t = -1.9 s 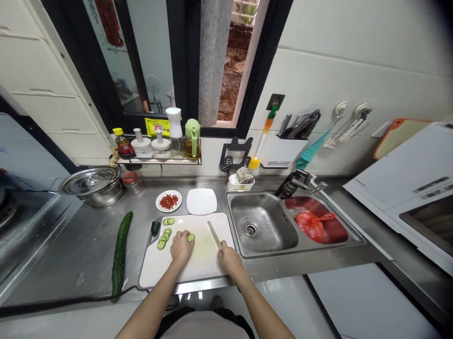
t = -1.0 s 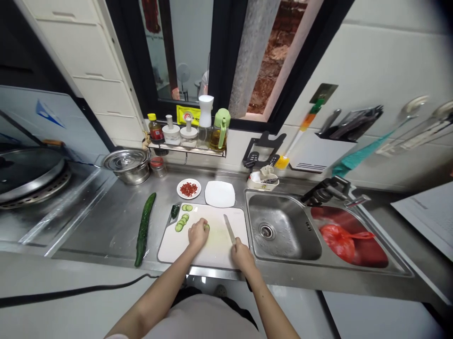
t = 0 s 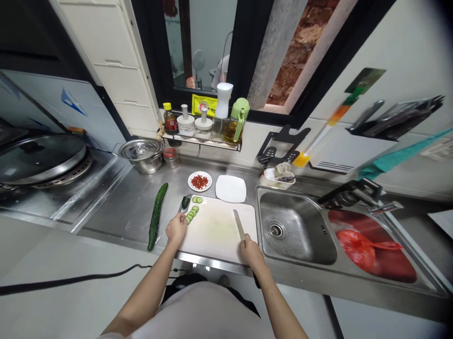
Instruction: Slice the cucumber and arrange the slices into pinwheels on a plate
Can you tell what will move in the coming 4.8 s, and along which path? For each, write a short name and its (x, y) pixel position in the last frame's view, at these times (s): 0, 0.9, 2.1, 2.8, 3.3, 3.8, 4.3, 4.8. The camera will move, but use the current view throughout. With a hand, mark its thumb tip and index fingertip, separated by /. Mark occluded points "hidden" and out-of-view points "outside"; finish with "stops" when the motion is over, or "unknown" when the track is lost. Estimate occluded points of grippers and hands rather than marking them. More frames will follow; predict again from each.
kitchen knife with black handle: (240, 228) (240, 227) (240, 228) (227, 233) (223, 235) stops
round cucumber slice: (200, 200) (199, 200) (214, 211) (213, 218) stops
left hand: (185, 219)/(185, 217) (198, 204)/(198, 198) (210, 209)/(211, 208) (211, 221)/(211, 215) stops
right hand: (245, 242)/(243, 240) (244, 242)/(243, 240) (244, 243)/(242, 240) (236, 247)/(233, 245) (232, 250)/(229, 249) (232, 249)/(228, 247) (230, 246)/(227, 244) (232, 250)/(229, 249)

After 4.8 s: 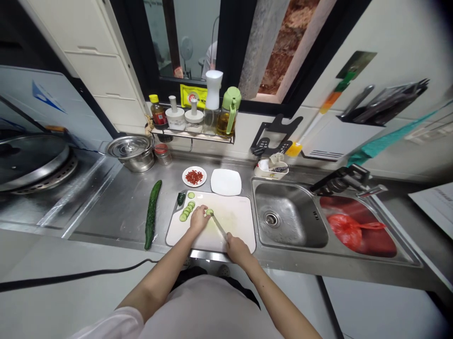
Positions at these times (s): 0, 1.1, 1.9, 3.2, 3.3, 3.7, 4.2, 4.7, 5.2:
kitchen knife with black handle: (221, 229) (219, 227) (220, 229) (238, 226) (238, 225) stops
round cucumber slice: (210, 212) (210, 212) (210, 212) (210, 212) (211, 212) (191, 218) (180, 220) hidden hidden
left hand: (208, 215)/(207, 210) (208, 215)/(207, 210) (208, 215)/(207, 210) (210, 215)/(209, 210) (210, 214)/(210, 212) (190, 217)/(188, 218) (180, 219)/(179, 216) (191, 197)/(192, 193) (190, 194)/(191, 189)
right hand: (230, 242)/(227, 241) (229, 240)/(225, 239) (230, 243)/(227, 241) (244, 238)/(243, 238) stops

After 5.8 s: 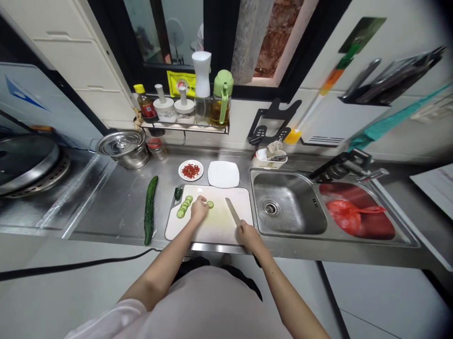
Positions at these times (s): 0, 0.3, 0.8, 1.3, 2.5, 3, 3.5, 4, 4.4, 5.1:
kitchen knife with black handle: (234, 215) (232, 216) (223, 222) (223, 222) (222, 220) (221, 219) (221, 219) (221, 220) (225, 227) (229, 227)
right hand: (242, 228)/(240, 227) (240, 229)/(238, 229) (233, 234)/(231, 233) (232, 234)/(229, 233) (231, 233)/(228, 232) (231, 232)/(227, 231) (230, 232)/(227, 231) (230, 233)/(227, 231) (236, 243)/(233, 241) (237, 240)/(237, 240)

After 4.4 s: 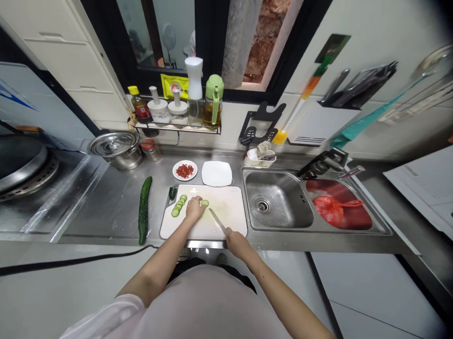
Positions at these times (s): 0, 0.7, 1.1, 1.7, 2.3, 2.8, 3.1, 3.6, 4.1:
kitchen knife with black handle: (219, 224) (220, 224) (230, 213) (237, 210) (238, 205) (239, 196) stops
square white plate: (217, 173) (217, 173) (217, 173) (217, 173) (217, 173) (217, 173) (218, 172) (218, 173) (215, 189)
round cucumber slice: (205, 202) (204, 203) (182, 212) (173, 215) stops
left hand: (204, 205)/(202, 200) (204, 205)/(204, 202) (182, 211)/(181, 209) (170, 216)/(170, 213) (195, 195)/(194, 191) (204, 181)/(201, 177) (204, 181)/(203, 178) (203, 179)/(203, 176) (197, 197)/(197, 193)
right hand: (230, 237)/(227, 236) (231, 234)/(230, 235) (238, 221)/(238, 221) (243, 214)/(244, 216) (243, 214)/(246, 215) (239, 184)/(241, 182) (233, 177)/(233, 177) (234, 180)/(232, 178) (234, 196)/(232, 193)

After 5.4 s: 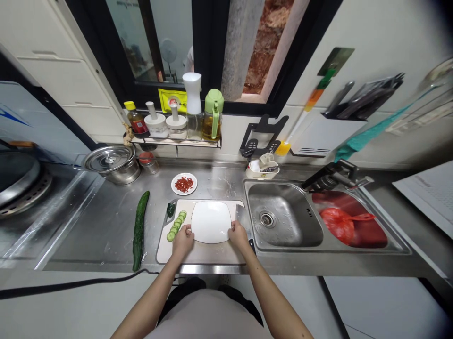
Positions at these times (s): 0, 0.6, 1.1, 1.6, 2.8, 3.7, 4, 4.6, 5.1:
round cucumber slice: (171, 236) (171, 236) (171, 236) (167, 237) (205, 221) (204, 217) (203, 216) (207, 215) (209, 212)
left hand: (190, 233)/(191, 228) (190, 234)/(190, 227) (184, 234)/(184, 227) (171, 236)/(166, 233) (202, 217)/(200, 221) (206, 222)/(201, 211) (206, 221)/(202, 210) (210, 219)/(204, 208) (211, 213)/(207, 206)
right hand: (233, 231)/(230, 226) (232, 231)/(230, 225) (233, 229)/(232, 222) (234, 228)/(233, 222) (208, 220)/(207, 222) (209, 223)/(206, 224) (209, 223)/(207, 225) (211, 220)/(210, 223) (213, 216)/(211, 218)

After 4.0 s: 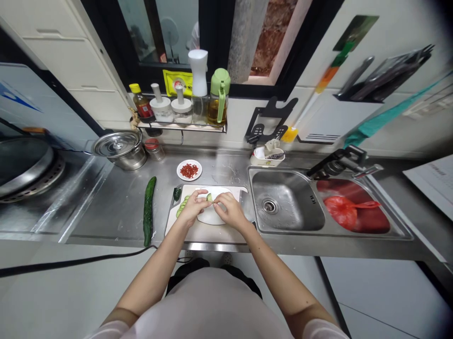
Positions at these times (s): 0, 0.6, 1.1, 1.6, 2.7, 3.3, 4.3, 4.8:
left hand: (212, 202)/(208, 192) (215, 200)/(210, 191) (216, 197)/(212, 191) (211, 195)/(214, 189) (213, 192)/(215, 189) stops
right hand: (215, 204)/(213, 206) (217, 202)/(216, 205) (218, 200)/(216, 202) (218, 197)/(218, 198) (218, 197)/(216, 195) (218, 196)/(216, 194) (218, 198)/(216, 195) (222, 196)/(220, 191)

